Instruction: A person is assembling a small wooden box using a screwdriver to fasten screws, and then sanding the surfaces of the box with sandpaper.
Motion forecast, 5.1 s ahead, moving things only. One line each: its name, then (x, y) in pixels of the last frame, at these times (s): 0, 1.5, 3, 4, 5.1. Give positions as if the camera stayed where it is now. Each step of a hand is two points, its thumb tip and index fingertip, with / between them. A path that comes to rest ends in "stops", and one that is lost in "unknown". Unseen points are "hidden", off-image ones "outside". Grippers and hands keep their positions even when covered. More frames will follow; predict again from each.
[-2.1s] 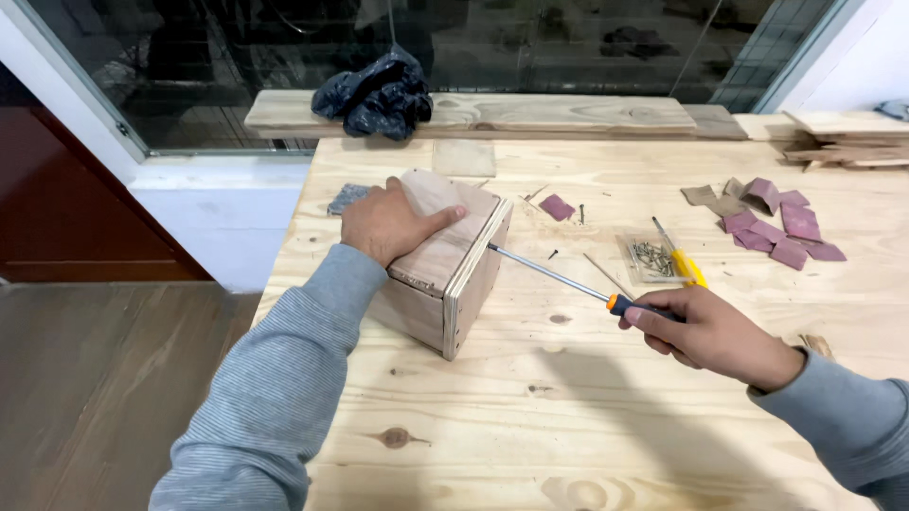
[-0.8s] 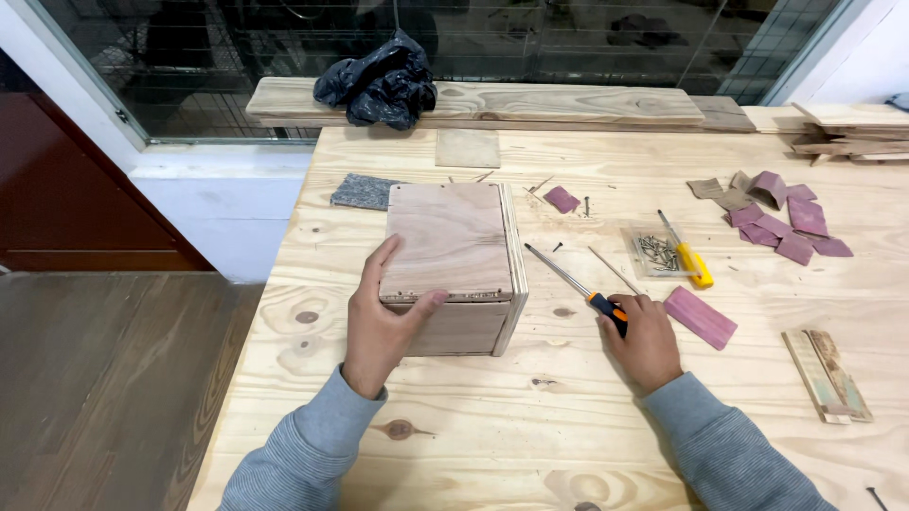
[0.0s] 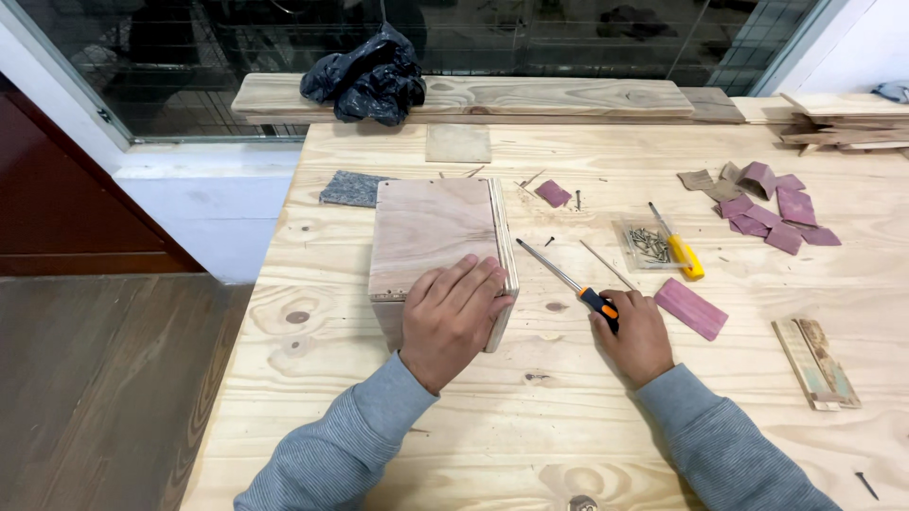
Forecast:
small wooden box: (440, 261) (411, 245) stops
navy and orange screwdriver: (584, 294) (569, 302) (569, 302) (617, 279) (619, 259)
small dark screw: (548, 241) (535, 234) (484, 254) stops
left hand: (512, 296)/(501, 272) (464, 291)/(454, 257) (478, 284)/(466, 252) (474, 275)/(465, 254) (474, 275)/(465, 254)
right hand: (596, 314)/(603, 295) (534, 242)/(535, 239) (505, 255)/(498, 273) (677, 295)/(691, 276) (678, 265)/(687, 250)

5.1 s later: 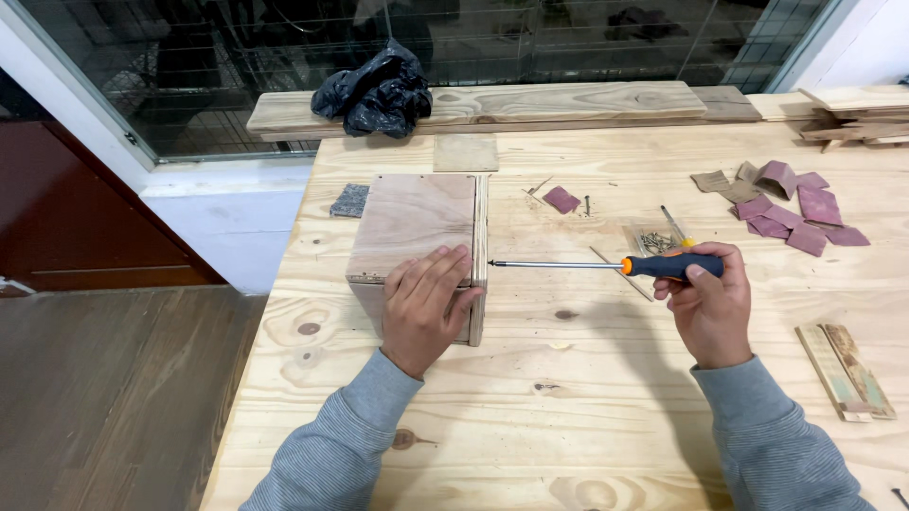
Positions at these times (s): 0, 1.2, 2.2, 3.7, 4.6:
navy and orange screwdriver: (626, 265) (619, 265) (620, 262) (619, 269) (619, 306)
right hand: (690, 270)/(699, 255) (686, 261)/(685, 252) (682, 253)/(684, 244) (675, 274)/(675, 265) (669, 341)/(673, 304)

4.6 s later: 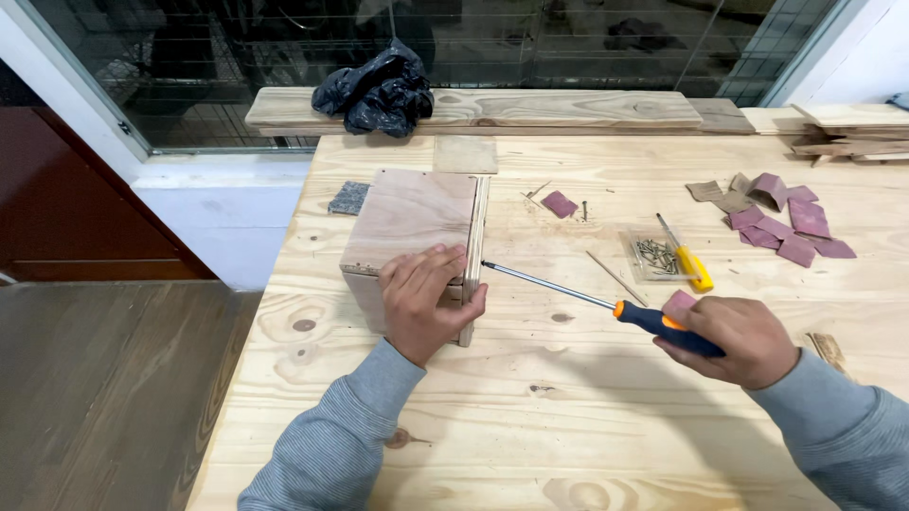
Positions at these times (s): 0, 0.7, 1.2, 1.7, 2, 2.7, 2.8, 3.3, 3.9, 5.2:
small wooden box: (418, 253) (412, 249) (413, 252) (412, 252) (411, 249) (412, 251) (413, 251) (416, 252) (416, 245) (437, 275)
navy and orange screwdriver: (619, 308) (604, 306) (603, 306) (601, 303) (598, 301) (599, 305) (603, 305) (609, 323) (573, 300) (573, 304)
left hand: (480, 277)/(464, 264) (467, 277)/(455, 266) (466, 276)/(454, 265) (466, 276)/(454, 267) (466, 278)/(453, 268) (467, 278)/(455, 268) (469, 278)/(456, 268) (474, 275)/(454, 267) (469, 282)/(460, 258) (460, 199)/(448, 158)
right hand: (665, 345)/(671, 309) (647, 328)/(640, 317) (639, 316)/(638, 311) (637, 320)/(635, 302) (635, 305)/(622, 312) (631, 323)/(633, 308) (626, 329)/(632, 301) (633, 327)/(621, 331) (584, 328)/(591, 304) (576, 221)/(577, 217)

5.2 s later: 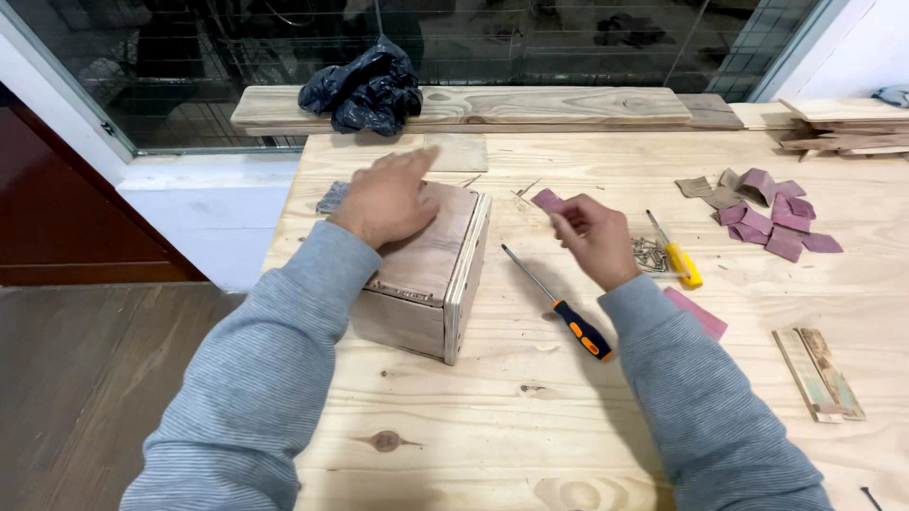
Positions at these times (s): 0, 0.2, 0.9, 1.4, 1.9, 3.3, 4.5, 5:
navy and orange screwdriver: (557, 302) (557, 302) (556, 303) (555, 303) (611, 246) (600, 208) stops
small metal screw: (544, 212) (495, 217) (488, 214) (489, 216) (489, 216) (478, 205) stops
left hand: (441, 198)/(429, 156) (465, 193)/(470, 177) (465, 192)/(470, 185) (463, 191)/(470, 186) (457, 186)/(458, 189) (447, 179)/(448, 177) stops
right hand: (559, 218)/(560, 214) (506, 220)/(502, 214) (491, 215)/(489, 228) (561, 330)/(581, 306) (661, 251)/(675, 229) (661, 209)/(671, 198) (658, 210)/(653, 203) (655, 213)/(654, 203)

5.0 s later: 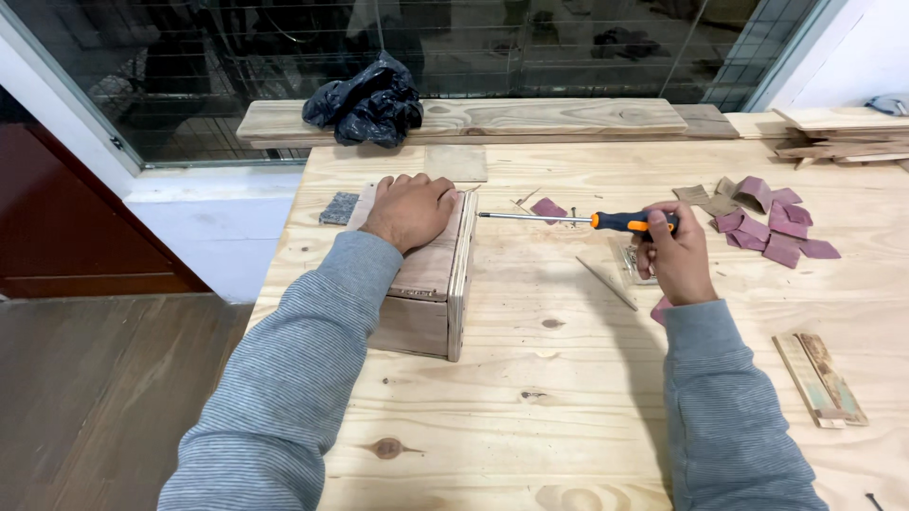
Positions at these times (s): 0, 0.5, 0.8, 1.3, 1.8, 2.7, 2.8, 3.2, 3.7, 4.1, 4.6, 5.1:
right hand: (652, 219)/(652, 210) (649, 219)/(653, 205) (648, 222)/(658, 210) (649, 218)/(656, 204) (655, 218)/(664, 205) (659, 217)/(655, 208) (661, 215)/(652, 214) (650, 219)/(641, 234) (652, 221)/(641, 224) (651, 218)/(639, 228) (654, 222)/(647, 222) (650, 228)/(650, 216)

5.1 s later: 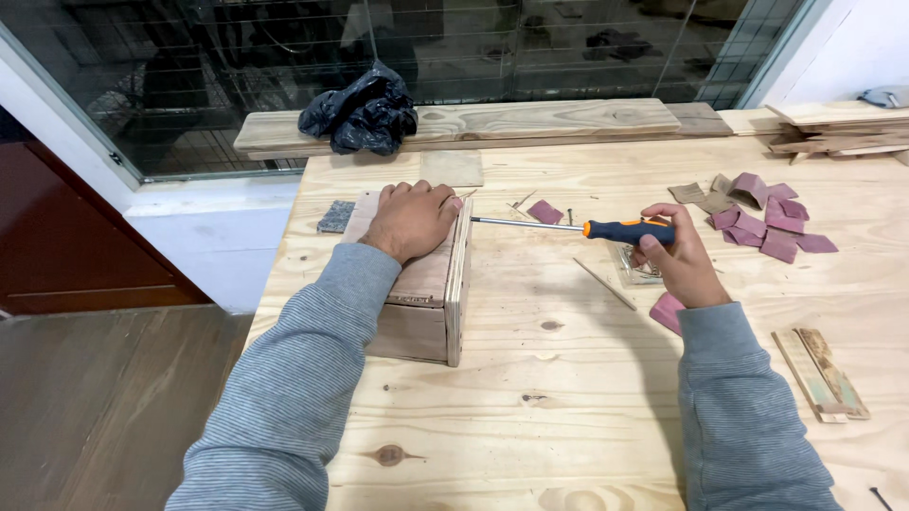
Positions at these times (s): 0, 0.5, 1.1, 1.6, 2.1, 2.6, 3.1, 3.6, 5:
small wooden box: (411, 277) (409, 275) (410, 277) (411, 277) (402, 278) (401, 275) (428, 266) (443, 261) (475, 255)
navy and orange screwdriver: (587, 229) (585, 228) (586, 228) (606, 229) (556, 255) (547, 262) stops
left hand: (454, 200)/(451, 196) (454, 200)/(452, 195) (452, 199)/(451, 194) (451, 200)/(452, 195) (472, 290)/(446, 238) (384, 318)/(357, 293) (413, 303)/(392, 286) (429, 302)/(409, 279) (455, 294)/(436, 273)
right hand: (645, 231)/(645, 219) (644, 230)/(639, 225) (643, 224)/(636, 228) (666, 212)/(655, 221) (574, 276)/(592, 269) (560, 292)/(576, 271) (558, 292)/(575, 273) (638, 259)/(637, 251) (638, 240)/(641, 234)

